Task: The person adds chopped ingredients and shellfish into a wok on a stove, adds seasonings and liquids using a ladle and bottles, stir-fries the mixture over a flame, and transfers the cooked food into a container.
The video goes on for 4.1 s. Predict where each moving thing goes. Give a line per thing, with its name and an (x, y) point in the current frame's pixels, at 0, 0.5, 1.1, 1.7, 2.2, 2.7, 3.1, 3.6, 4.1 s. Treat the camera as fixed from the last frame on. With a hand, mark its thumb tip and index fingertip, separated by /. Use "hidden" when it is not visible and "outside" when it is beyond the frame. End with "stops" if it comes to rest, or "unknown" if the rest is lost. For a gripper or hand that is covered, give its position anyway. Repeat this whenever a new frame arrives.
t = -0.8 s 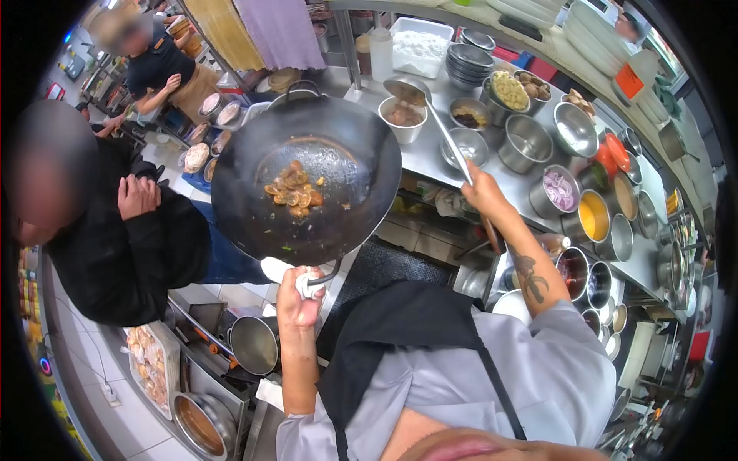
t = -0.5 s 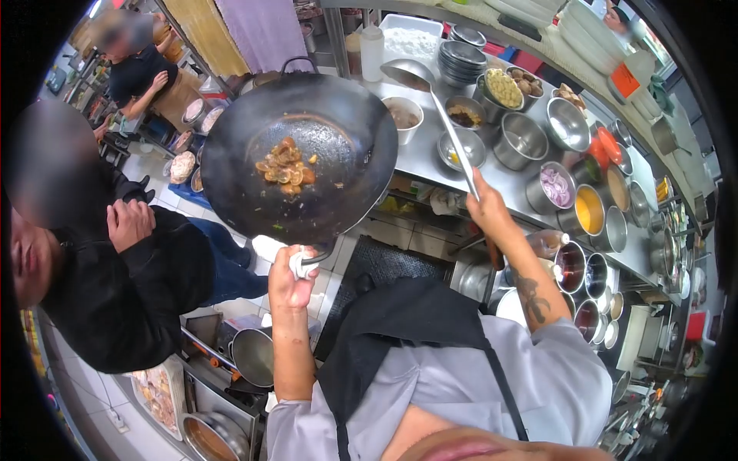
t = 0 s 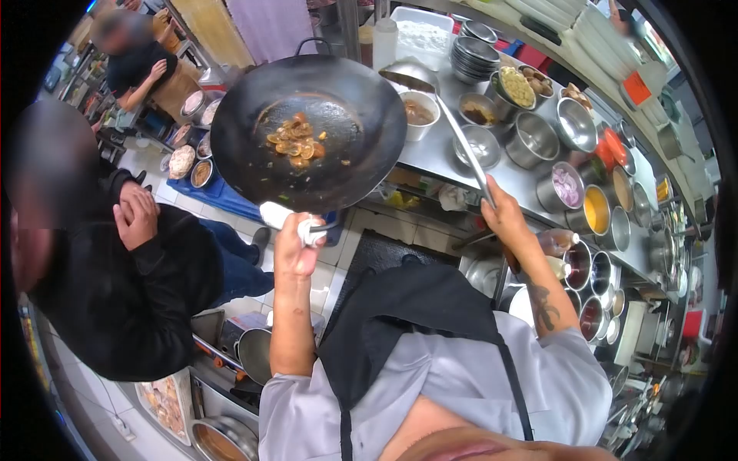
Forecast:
black wok: (308, 134) (309, 130) (307, 123) (307, 107) (321, 104) (320, 104) (317, 104) (311, 103) (320, 104)
long metal ladle: (459, 136) (355, 140) (386, 126) (457, 113) (494, 102) (391, 110) (425, 101) (495, 115) (384, 100)
white cloth: (288, 220) (295, 217) (298, 209) (301, 189) (317, 187) (314, 190) (312, 190) (308, 184) (311, 192)
stir-fried shellfish: (296, 139) (299, 154) (348, 142) (464, 122) (476, 115) (465, 114) stops
left hand: (302, 213)/(308, 213) (311, 209)/(315, 208) (312, 197)/(318, 196) (319, 176)/(322, 175) (334, 177)/(334, 176) (334, 180)/(339, 179) (332, 178)/(335, 177) (329, 171)/(328, 170) (332, 182)/(336, 180)
right hand: (485, 202)/(487, 173) (408, 175)/(391, 146) (457, 153)/(432, 129) (535, 140)/(512, 118) (566, 138)/(548, 113) (452, 142)/(435, 118) (487, 133)/(468, 111) (559, 153)/(542, 128) (451, 134)/(432, 110)

